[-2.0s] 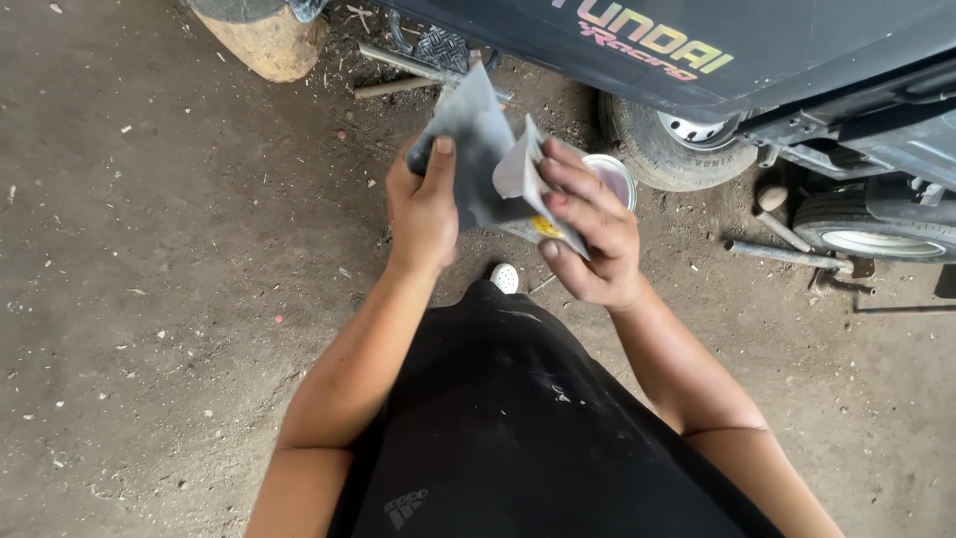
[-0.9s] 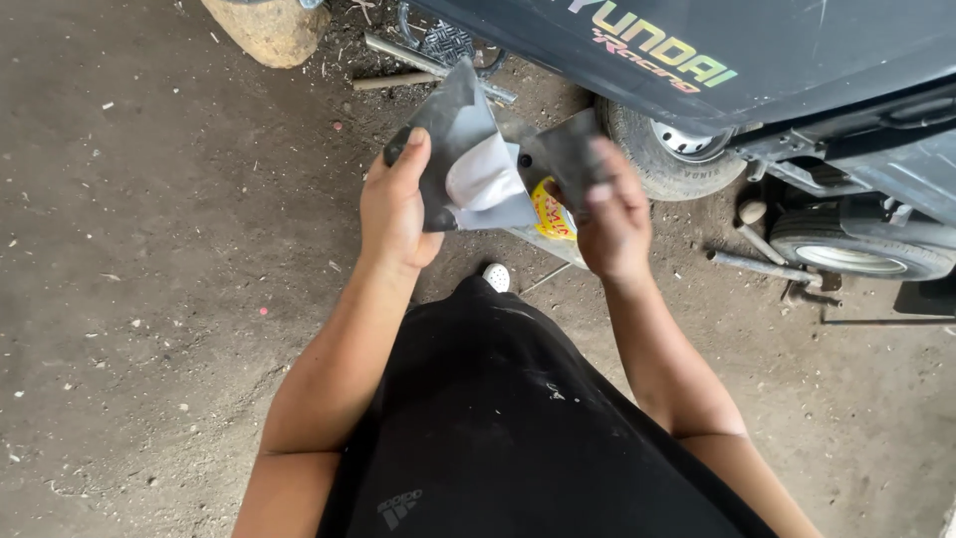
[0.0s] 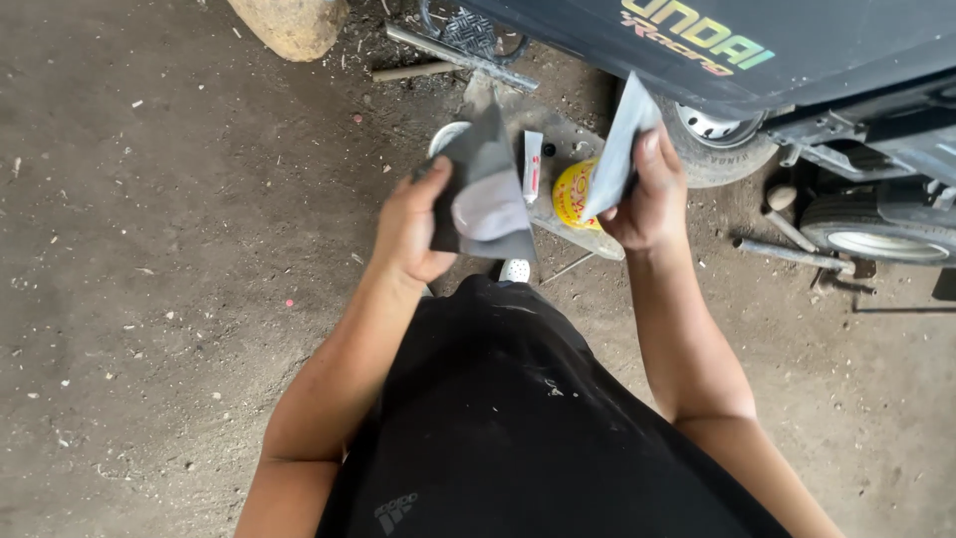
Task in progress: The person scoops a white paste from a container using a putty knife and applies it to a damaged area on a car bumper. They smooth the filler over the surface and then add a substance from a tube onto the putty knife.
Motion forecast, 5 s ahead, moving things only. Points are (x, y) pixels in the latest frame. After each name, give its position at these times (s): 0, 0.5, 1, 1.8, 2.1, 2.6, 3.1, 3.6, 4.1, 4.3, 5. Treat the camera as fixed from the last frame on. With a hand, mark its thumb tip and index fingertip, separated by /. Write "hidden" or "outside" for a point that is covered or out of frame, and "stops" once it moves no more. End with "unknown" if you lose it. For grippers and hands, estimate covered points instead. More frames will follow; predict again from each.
metal putty knife with filler blob: (484, 191) (478, 193) (457, 211) (421, 237) (398, 268) (380, 307) (410, 270) (476, 200) (547, 168) (559, 160) (574, 166)
plain metal putty knife: (621, 146) (565, 148) (436, 144) (396, 182) (370, 214) (354, 254) (387, 213) (468, 134) (555, 104) (566, 96) (587, 95)
white hardener tube: (532, 164) (532, 164) (532, 164) (494, 176) (450, 198) (456, 189) (471, 188) (630, 174) (681, 220) (678, 213) (688, 160)
round metal can lid: (447, 139) (447, 139) (447, 139) (447, 139) (447, 139) (463, 151) (463, 150) (562, 166) (623, 190) (623, 188) (650, 146)
left hand: (439, 159)/(463, 150) (443, 168)/(464, 167) (428, 199)/(438, 197) (385, 232)/(395, 225) (361, 266)/(372, 260) (344, 306)/(357, 295) (374, 266)/(387, 257) (443, 185)/(448, 181) (519, 143)/(522, 144) (532, 134)/(535, 134) (553, 134)/(559, 140)
right hand: (648, 136)/(625, 124) (590, 144)/(583, 132) (503, 183)/(501, 178) (494, 192)/(491, 167) (454, 221)/(457, 201) (457, 192)/(454, 181) (463, 188)/(463, 188) (601, 183)/(617, 170) (660, 215)/(670, 216) (654, 212)/(668, 217) (685, 155)/(679, 127)

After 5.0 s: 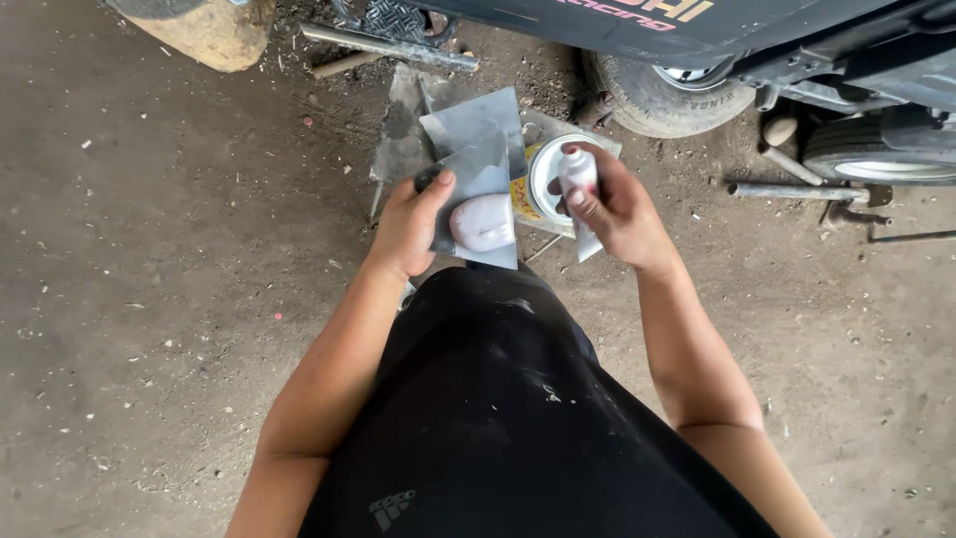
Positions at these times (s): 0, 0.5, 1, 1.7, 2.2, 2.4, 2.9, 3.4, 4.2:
metal putty knife with filler blob: (475, 202) (474, 208) (477, 203) (464, 193) (465, 204) (463, 201) (465, 199) (476, 197) (472, 176)
plain metal putty knife: (475, 124) (474, 130) (482, 127) (460, 116) (466, 129) (464, 125) (469, 124) (483, 124) (466, 88)
white hardener tube: (581, 194) (542, 188) (544, 185) (547, 185) (528, 189) (528, 186) (527, 183) (536, 184) (582, 195)
left hand: (444, 173)/(455, 174) (454, 181)/(471, 185) (459, 176)/(476, 184) (443, 169)/(457, 179) (448, 176)/(460, 189) (445, 174)/(458, 187) (450, 171)/(460, 187) (463, 171)/(476, 170) (437, 153)/(452, 148)
right hand: (579, 187)/(577, 148) (535, 200)/(546, 165) (535, 197)/(551, 171) (536, 196)/(554, 173) (520, 200)/(536, 175) (520, 197)/(536, 172) (521, 195)/(535, 172) (528, 195)/(545, 171) (543, 147)/(533, 120)

